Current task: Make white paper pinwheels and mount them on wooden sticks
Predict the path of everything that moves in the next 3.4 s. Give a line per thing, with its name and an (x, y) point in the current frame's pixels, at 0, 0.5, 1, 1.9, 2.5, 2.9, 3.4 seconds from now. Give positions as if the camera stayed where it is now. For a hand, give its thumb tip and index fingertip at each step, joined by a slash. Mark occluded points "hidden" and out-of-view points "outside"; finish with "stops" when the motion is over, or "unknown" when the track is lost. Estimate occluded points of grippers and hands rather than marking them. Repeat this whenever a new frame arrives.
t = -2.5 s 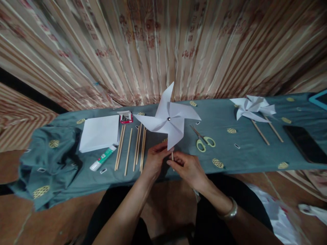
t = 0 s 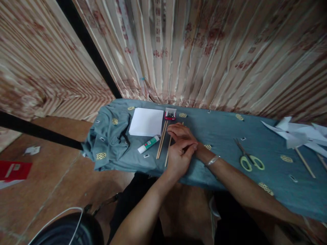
square white paper sheet: (147, 122) (147, 122) (146, 122) (178, 118) (211, 150) (214, 150) (214, 152)
left hand: (196, 145)/(200, 145) (189, 148)/(195, 148) (191, 149)/(196, 149) (183, 138)/(175, 133) (200, 142)/(188, 135) (199, 156)/(196, 148) (205, 164)/(209, 166)
right hand: (169, 132)/(166, 135) (159, 136)/(154, 130) (158, 130)/(159, 134) (204, 124)/(205, 125) (222, 175)/(217, 177) (233, 172)/(228, 172) (227, 170)/(223, 163)

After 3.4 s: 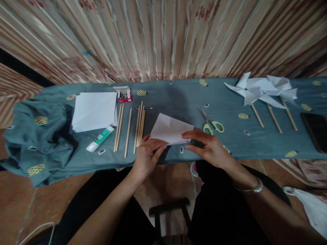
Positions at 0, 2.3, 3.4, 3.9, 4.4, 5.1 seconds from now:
square white paper sheet: (171, 131) (174, 133) (175, 140) (200, 112) (191, 115) (170, 143)
square white paper sheet: hidden hidden (166, 127) (166, 132) (80, 106) (96, 111)
left hand: (165, 145)/(170, 146) (165, 149)/(169, 149) (162, 151)/(162, 136) (146, 139)/(151, 139) (83, 128)/(70, 115) (163, 162)/(165, 146)

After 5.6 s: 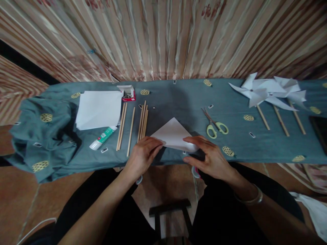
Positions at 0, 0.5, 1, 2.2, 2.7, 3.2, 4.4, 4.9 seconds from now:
square white paper sheet: (174, 138) (174, 133) (175, 133) (175, 134) (175, 134) (181, 131) (174, 136) (171, 134)
left hand: (162, 147)/(165, 145) (161, 142)/(161, 132) (167, 148)/(173, 136) (166, 160)/(168, 144) (159, 155)/(160, 143) (167, 143)/(162, 120) (165, 147)/(168, 144) (162, 142)/(160, 129)
right hand: (184, 156)/(183, 141) (186, 135)/(186, 127) (186, 133)/(185, 126) (191, 139)/(194, 124) (200, 138)/(195, 126) (204, 138)/(197, 131) (190, 142)/(187, 143) (184, 132)/(183, 133)

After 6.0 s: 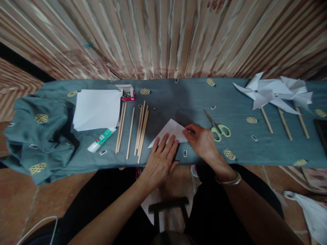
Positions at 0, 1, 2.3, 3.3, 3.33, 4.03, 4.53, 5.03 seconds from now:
square white paper sheet: (171, 133) (171, 134) (174, 135) (175, 136) (174, 136) (172, 140) (186, 133) (185, 134)
left hand: (178, 160)/(178, 141) (178, 161)/(176, 140) (178, 163)/(175, 142) (157, 165)/(154, 148) (157, 166)/(153, 148) (159, 149)/(153, 131) (169, 134)/(163, 127) (179, 141)/(172, 139)
right hand: (185, 130)/(183, 131) (185, 130)/(183, 130) (187, 140)/(192, 125) (203, 140)/(198, 127) (204, 140)/(198, 126) (191, 147)/(185, 143) (213, 140)/(202, 138) (219, 135)/(216, 122)

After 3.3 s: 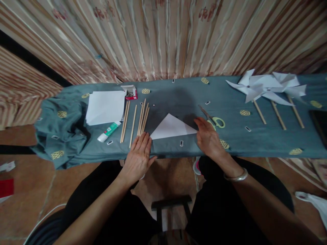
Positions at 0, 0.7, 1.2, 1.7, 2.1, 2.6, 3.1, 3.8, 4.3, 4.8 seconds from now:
square white paper sheet: (172, 128) (168, 130) (179, 121) (180, 124) (169, 109) (148, 96) (137, 91) (151, 97) (153, 97) (154, 99)
scissors with light green handles: (210, 119) (210, 119) (209, 120) (209, 120) (208, 119) (197, 114) (192, 129) (182, 133) stops
left hand: (156, 155)/(152, 139) (156, 136)/(152, 122) (164, 122)/(160, 118) (173, 129)/(168, 130) (161, 114)/(158, 112) (142, 103)/(140, 104) (131, 102)/(128, 103) (143, 107)/(140, 107) (145, 107)/(142, 107) (147, 108)/(143, 107)
right hand: (199, 132)/(193, 120) (185, 136)/(181, 133) (202, 126)/(192, 125) (210, 124)/(206, 113) (212, 126)/(212, 119) (197, 123)/(196, 117) (190, 137)/(179, 129) (181, 138)/(170, 136) (179, 139)/(172, 135) (180, 145)/(172, 138)

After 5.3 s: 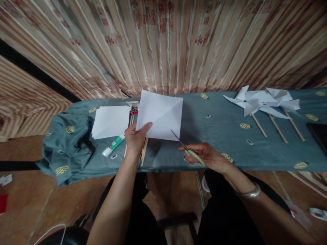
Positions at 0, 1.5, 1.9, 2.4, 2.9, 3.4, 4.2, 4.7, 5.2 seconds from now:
square white paper sheet: (160, 116) (167, 119) (168, 120) (170, 120) (172, 121) (173, 121) (159, 115) (186, 144) (194, 123)
scissors with light green handles: (185, 148) (186, 147) (186, 146) (187, 146) (188, 146) (188, 146) (198, 147) (210, 133) (222, 122)
left hand: (153, 124)/(149, 123) (159, 127)/(155, 124) (160, 127)/(156, 125) (161, 128)/(158, 124) (163, 128)/(160, 124) (164, 128)/(161, 124) (153, 124)/(149, 123) (177, 143)/(172, 141) (178, 133)/(176, 125)
right hand: (184, 161)/(177, 152) (184, 159)/(178, 152) (184, 158)/(178, 152) (183, 159)/(181, 151) (183, 158)/(183, 152) (184, 157)/(182, 151) (200, 159)/(191, 153) (199, 140)/(202, 128) (205, 129)/(211, 124)

